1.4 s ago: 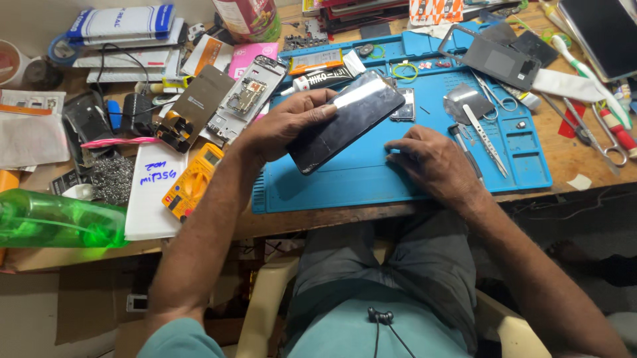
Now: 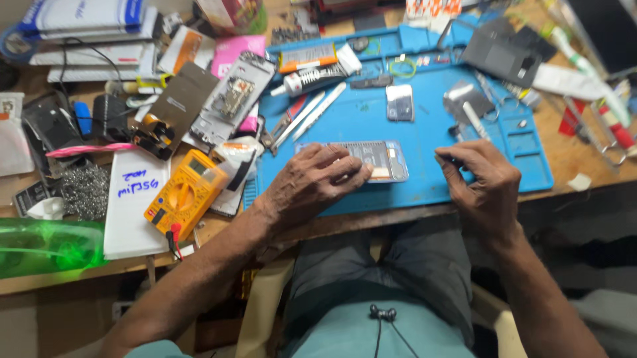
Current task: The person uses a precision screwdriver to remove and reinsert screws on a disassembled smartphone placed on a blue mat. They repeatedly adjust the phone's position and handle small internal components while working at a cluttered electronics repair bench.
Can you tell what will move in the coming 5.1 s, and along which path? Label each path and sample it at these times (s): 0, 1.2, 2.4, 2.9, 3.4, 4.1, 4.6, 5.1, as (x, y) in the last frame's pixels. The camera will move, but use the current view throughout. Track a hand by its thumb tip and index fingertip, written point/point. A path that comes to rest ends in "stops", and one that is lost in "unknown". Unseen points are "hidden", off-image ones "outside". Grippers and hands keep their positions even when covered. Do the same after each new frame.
black and gray precision screwdriver: (464, 156) (487, 135) (439, 129) (430, 129) (431, 125) (459, 113) (471, 118) (435, 115)
left hand: (346, 185)/(368, 169) (358, 192)/(378, 170) (363, 190)/(377, 158) (384, 159)/(398, 118) (429, 159)/(440, 92) (401, 142)/(400, 135) (364, 105)/(366, 103) (384, 148)/(379, 132)
right hand: (439, 156)/(442, 149) (489, 135)/(502, 89) (427, 142)/(462, 107) (420, 145)/(443, 101) (414, 144)/(438, 101) (447, 124)/(511, 84) (452, 127)/(518, 97) (419, 130)/(463, 92)

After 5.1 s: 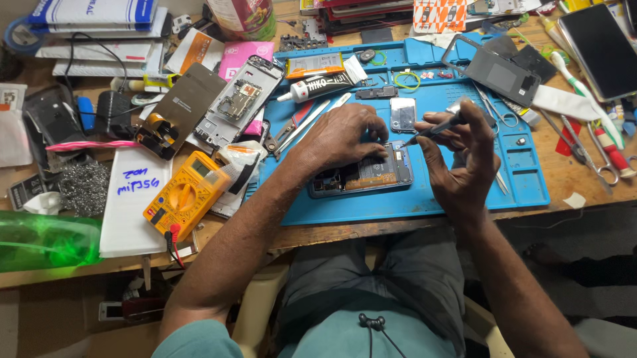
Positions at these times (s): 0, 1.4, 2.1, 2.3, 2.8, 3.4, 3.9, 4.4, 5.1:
blue opened smartphone: (359, 171) (362, 170) (362, 170) (362, 170) (360, 169) (350, 146) (334, 165) (347, 149) (350, 168)
black and gray precision screwdriver: (438, 128) (420, 121) (424, 118) (437, 114) (476, 121) (464, 153) (464, 154) (468, 150) (439, 129)
left hand: (385, 158)/(381, 142) (398, 145)/(413, 109) (395, 136)/(401, 114) (390, 138)/(390, 129) (372, 202)/(370, 148) (354, 146)/(361, 116) (340, 154)/(347, 143) (341, 152)/(354, 126) (353, 195)/(382, 180)
right hand: (420, 141)/(466, 108) (405, 136)/(424, 93) (412, 135)/(441, 80) (425, 128)/(469, 76) (452, 137)/(507, 94) (457, 162)/(485, 117) (456, 160)/(484, 123) (462, 156)/(493, 112) (427, 139)/(480, 101)

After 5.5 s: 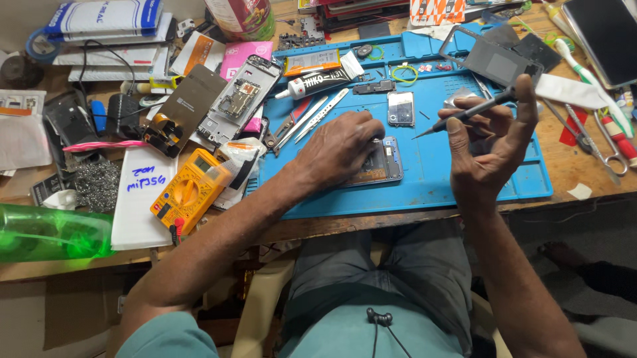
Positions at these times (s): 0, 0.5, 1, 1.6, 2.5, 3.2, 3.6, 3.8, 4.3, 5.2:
blue opened smartphone: (350, 164) (353, 152) (332, 161) (345, 159) (336, 165) (348, 165) stops
black and gray precision screwdriver: (470, 112) (466, 114) (467, 107) (441, 158) (437, 170) (468, 125) (434, 126) (432, 127) (421, 127) (473, 143)
left hand: (376, 149)/(378, 138) (374, 162)/(358, 154) (353, 130)/(351, 137) (358, 159)/(353, 155) (354, 194)/(366, 175) (375, 156)/(371, 140) (379, 163)/(372, 144) (380, 163)/(374, 144) (381, 162)/(375, 145) (378, 156)/(380, 139)
right hand: (451, 120)/(522, 87) (451, 121)/(521, 91) (455, 121)/(523, 85) (432, 159)/(428, 139) (505, 147)/(500, 132) (448, 148)/(478, 96) (416, 141)/(475, 92) (415, 143)/(469, 95) (407, 143)/(437, 99) (462, 141)/(499, 85)

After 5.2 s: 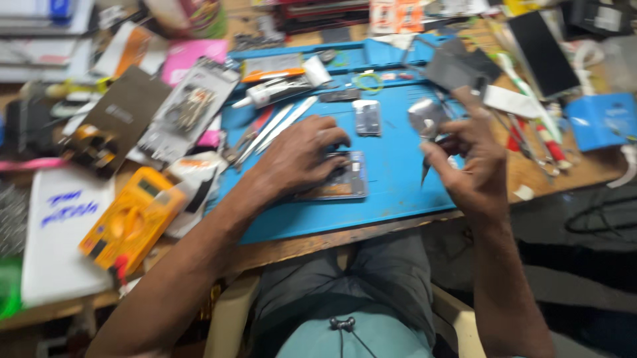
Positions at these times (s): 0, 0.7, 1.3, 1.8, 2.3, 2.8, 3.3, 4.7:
black and gray precision screwdriver: (433, 149) (432, 168) (430, 178) stops
small thin metal blade: hidden hidden hidden (380, 149) (368, 150) (366, 153) stops
left hand: (344, 164)/(345, 147) (339, 144)/(338, 131) (340, 130)/(337, 116) (374, 157)/(369, 151) (347, 149)/(342, 140) (348, 171)/(343, 152) (348, 171)/(344, 153) (351, 155)/(351, 152)
right hand: (424, 147)/(456, 95) (433, 154)/(430, 140) (446, 145)/(443, 130) (392, 157)/(394, 140) (375, 152)/(376, 148) (373, 154)/(376, 155) (372, 152)/(378, 154) (372, 155)/(388, 176)

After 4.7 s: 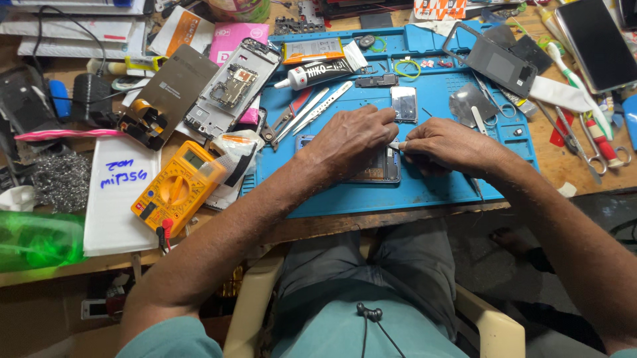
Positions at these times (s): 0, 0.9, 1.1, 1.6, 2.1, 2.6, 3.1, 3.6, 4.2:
black and gray precision screwdriver: (464, 169) (464, 169) (464, 169) (464, 169) (464, 169) (464, 169) (464, 169) (464, 169) (465, 154)
small thin metal blade: (396, 145) (393, 146) (394, 146) (418, 150) (423, 148) hidden hidden hidden (455, 148)
left hand: (381, 144)/(382, 140) (376, 144)/(379, 136) (376, 143)/(381, 133) (360, 101)/(363, 95) (352, 87)/(356, 82) (306, 186)/(309, 123) (302, 175)/(301, 127) (305, 162)/(296, 114) (396, 123)/(386, 124)
right hand: (402, 145)/(417, 168) (397, 143)/(405, 162) (394, 145)/(405, 167) (419, 156)/(414, 169) (425, 154)/(423, 145) (388, 184)/(392, 128) (394, 181)/(402, 127) (391, 182)/(401, 126) (451, 168)/(461, 142)

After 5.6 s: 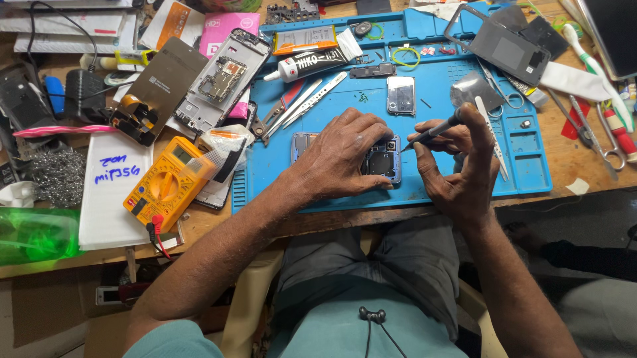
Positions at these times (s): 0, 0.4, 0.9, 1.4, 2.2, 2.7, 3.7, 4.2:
blue opened smartphone: (346, 158) (346, 159) (346, 159) (346, 159) (346, 159) (346, 159) (369, 149) (358, 116)
black and gray precision screwdriver: (435, 130) (431, 133) (438, 126) (443, 128) (484, 118) (493, 112) (452, 150) (433, 152)
left hand: (390, 192)/(390, 138) (390, 195)/(390, 137) (413, 147)/(433, 110) (394, 138)/(396, 133) (365, 95)/(362, 89) (356, 98)/(358, 85) (373, 132)/(381, 124) (373, 111)/(389, 112)
right hand: (417, 145)/(465, 106) (412, 149)/(457, 111) (409, 150)/(461, 102) (421, 143)/(495, 97) (461, 129)/(559, 105) (478, 119)/(568, 86) (448, 170)/(457, 155) (413, 172)/(419, 153)

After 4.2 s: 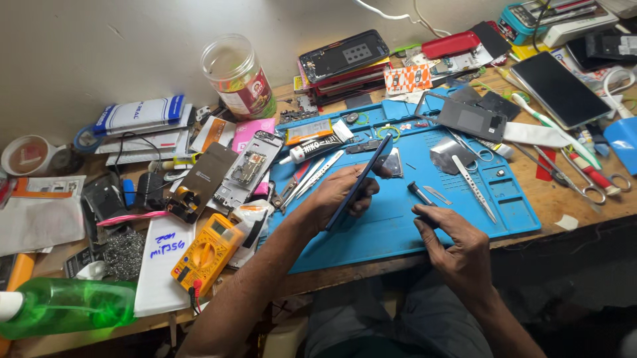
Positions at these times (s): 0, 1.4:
blue opened smartphone: (358, 182) (327, 161)
left hand: (372, 176)/(387, 176) (300, 141)/(319, 151)
right hand: (416, 225)/(417, 207) (469, 145)/(482, 103)

